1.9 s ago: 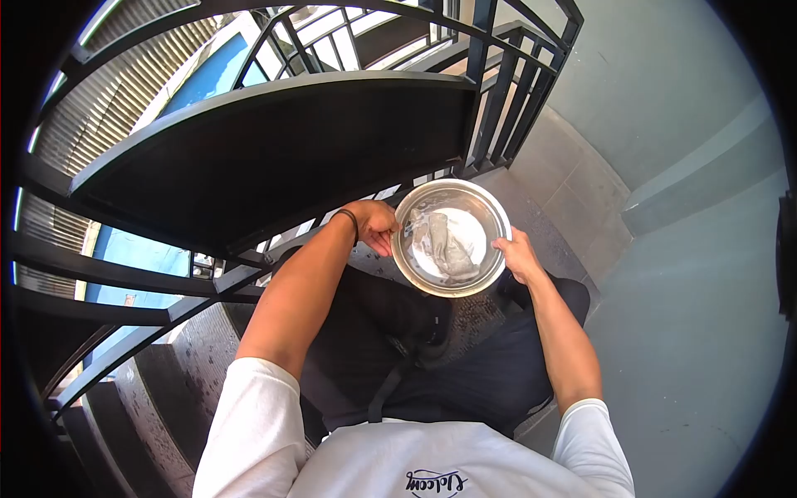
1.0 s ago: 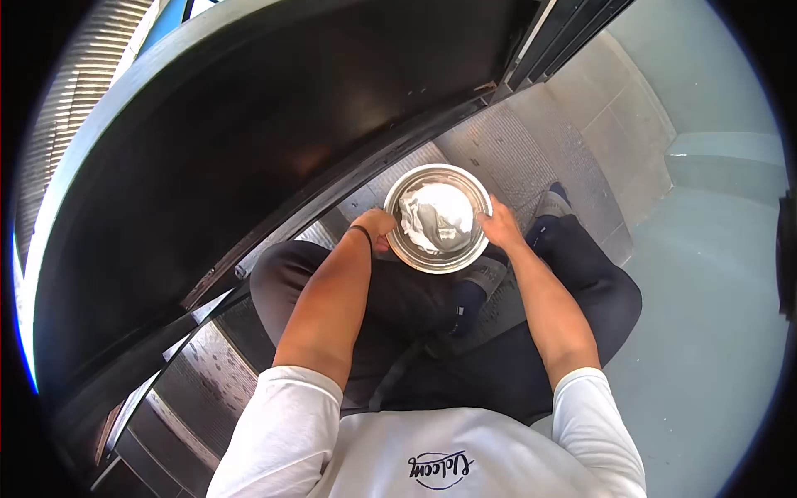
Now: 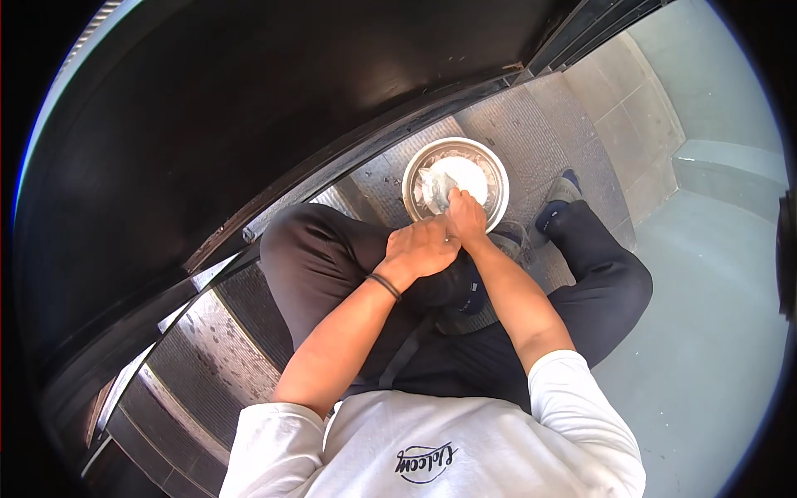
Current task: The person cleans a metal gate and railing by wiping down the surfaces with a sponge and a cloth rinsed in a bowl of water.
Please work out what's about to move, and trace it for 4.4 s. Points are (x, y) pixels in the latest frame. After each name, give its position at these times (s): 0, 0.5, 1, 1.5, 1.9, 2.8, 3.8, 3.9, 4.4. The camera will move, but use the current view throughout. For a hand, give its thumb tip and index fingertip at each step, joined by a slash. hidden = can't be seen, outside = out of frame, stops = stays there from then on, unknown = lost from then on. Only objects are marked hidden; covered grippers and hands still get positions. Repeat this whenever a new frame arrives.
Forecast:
grey cloth: (446, 189) (455, 206) (463, 217) (476, 182) (494, 166) (478, 195) (436, 228) (436, 244) (450, 304)
left hand: (447, 237)/(437, 229) (441, 205)/(435, 177) (451, 206)/(451, 185) (454, 197)/(444, 190) (472, 192)/(472, 175) (467, 192)/(464, 163) (455, 189)/(442, 166) (442, 187)/(431, 166) unknown
right hand: (446, 207)/(454, 194) (464, 185)/(472, 175) (460, 202)/(464, 191) (465, 198)/(469, 187) (480, 182)/(470, 177) (481, 156)/(456, 158) (462, 174)/(453, 195) (462, 177)/(453, 198) (457, 204)/(461, 182)

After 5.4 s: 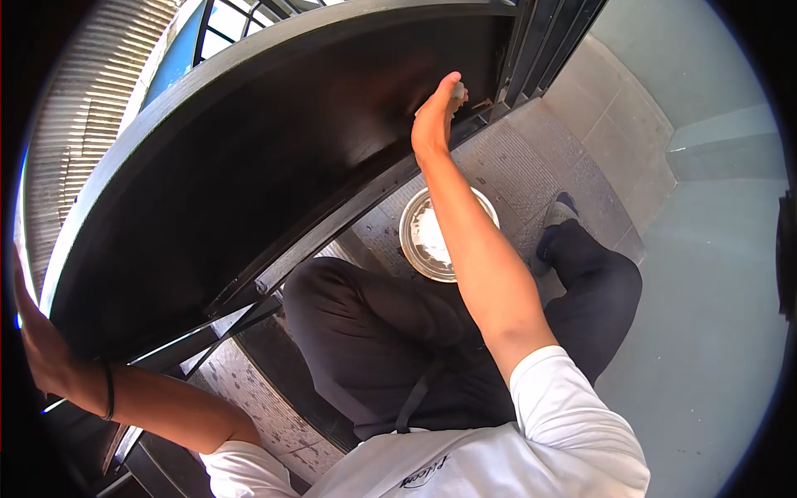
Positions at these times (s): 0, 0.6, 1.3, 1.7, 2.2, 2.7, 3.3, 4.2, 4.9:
grey cloth: (458, 93) (439, 104) (473, 227) (455, 238) stops
white sponge: (430, 232) (430, 232) (430, 232) (430, 232) (446, 220) (443, 236) (448, 240) (446, 236) (490, 68)
right hand: (454, 70)/(462, 91) (422, 94)/(444, 96) (464, 228)/(475, 224) (416, 222)/(461, 219) (440, 225)/(445, 202) (459, 198)/(433, 212) (452, 205)/(440, 221) (440, 237)/(441, 223) (508, 84)/(492, 53)

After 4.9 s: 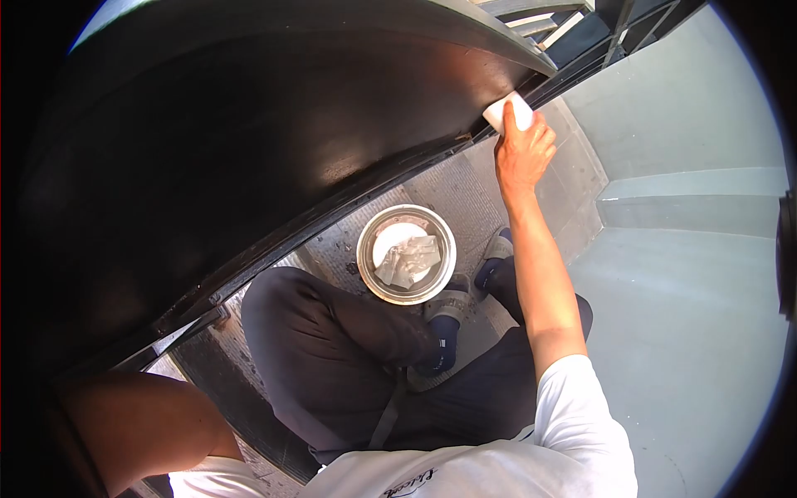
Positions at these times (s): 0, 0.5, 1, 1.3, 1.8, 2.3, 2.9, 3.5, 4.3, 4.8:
white sponge: (508, 113) (498, 128) (520, 123) (548, 115) (538, 120) (488, 144) (488, 143) (485, 143) (486, 150) (486, 152)
right hand: (510, 129)/(510, 99) (509, 138)/(498, 114) (513, 128)/(507, 105) (530, 120)/(529, 94) (520, 129)/(523, 98) (477, 154)/(475, 134) (471, 154)/(472, 135) (466, 153)/(472, 137) (472, 151)/(469, 141) (473, 152)/(467, 147)

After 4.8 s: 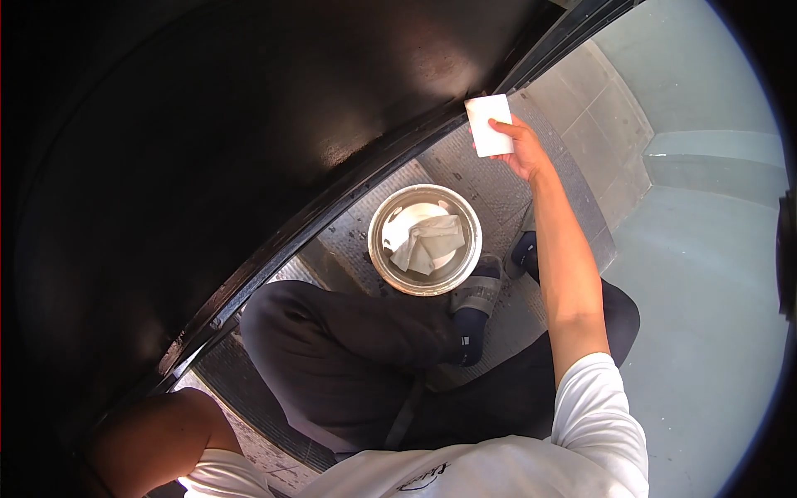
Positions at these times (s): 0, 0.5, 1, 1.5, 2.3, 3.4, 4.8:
white sponge: (489, 124) (439, 141) (284, 263) (236, 306) (443, 143) (470, 84) (102, 419)
right hand: (488, 117)/(481, 109) (441, 147)/(444, 124) (303, 269)/(297, 239) (247, 321)/(243, 295) (433, 132)/(445, 120) (438, 75)/(476, 86) (135, 409)/(97, 405)

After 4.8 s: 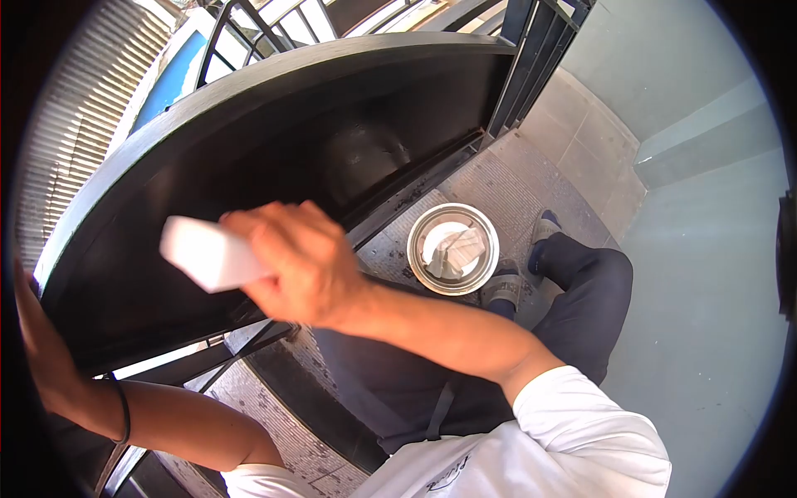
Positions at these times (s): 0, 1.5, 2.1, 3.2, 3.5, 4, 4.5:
grey cloth: (456, 253) (456, 253) (456, 253) (456, 253) (456, 253) (459, 237) (455, 245)
white sponge: (214, 254) (529, 223) (456, 246) (464, 241) (459, 247) (442, 254) (442, 254)
right hand: (249, 262)/(237, 219) (482, 222)/(538, 200) (446, 257)/(460, 238) (460, 211)/(452, 232) (442, 230)/(446, 238) (460, 246)/(456, 226) (454, 243)/(457, 234)

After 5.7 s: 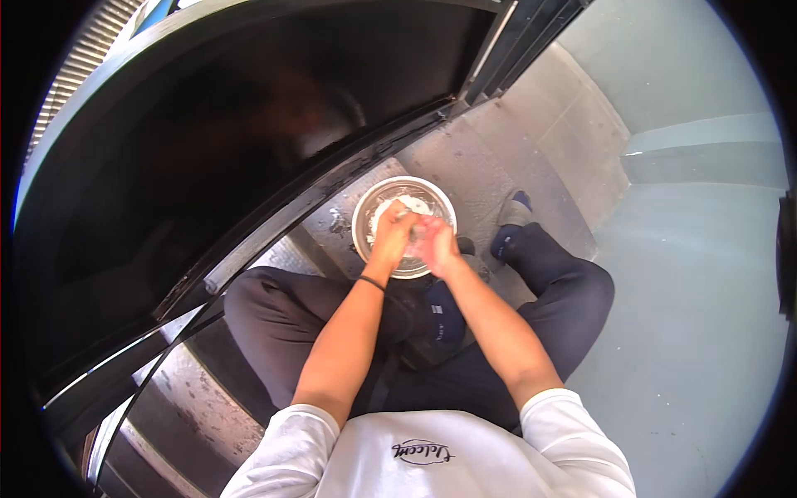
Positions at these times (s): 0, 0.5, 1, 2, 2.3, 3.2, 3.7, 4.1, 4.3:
grey cloth: (412, 233) (412, 223) (422, 184) (437, 122) (439, 120) (445, 116) (483, 146) (489, 136) (468, 118)
left hand: (415, 213)/(413, 215) (409, 200)/(411, 219) (407, 202)/(405, 207) (332, 183)/(309, 179) (324, 185)/(300, 187) (333, 199)/(304, 182) (310, 270)/(274, 246) (322, 206)/(301, 183) (317, 181)/(290, 175)
right hand: (426, 216)/(419, 218) (421, 208)/(388, 217) (435, 208)/(415, 218) (441, 129)/(441, 121) (423, 125)/(423, 120) (435, 121)/(438, 117) (474, 126)/(479, 125) (478, 113)/(474, 121) (461, 137)/(460, 117)

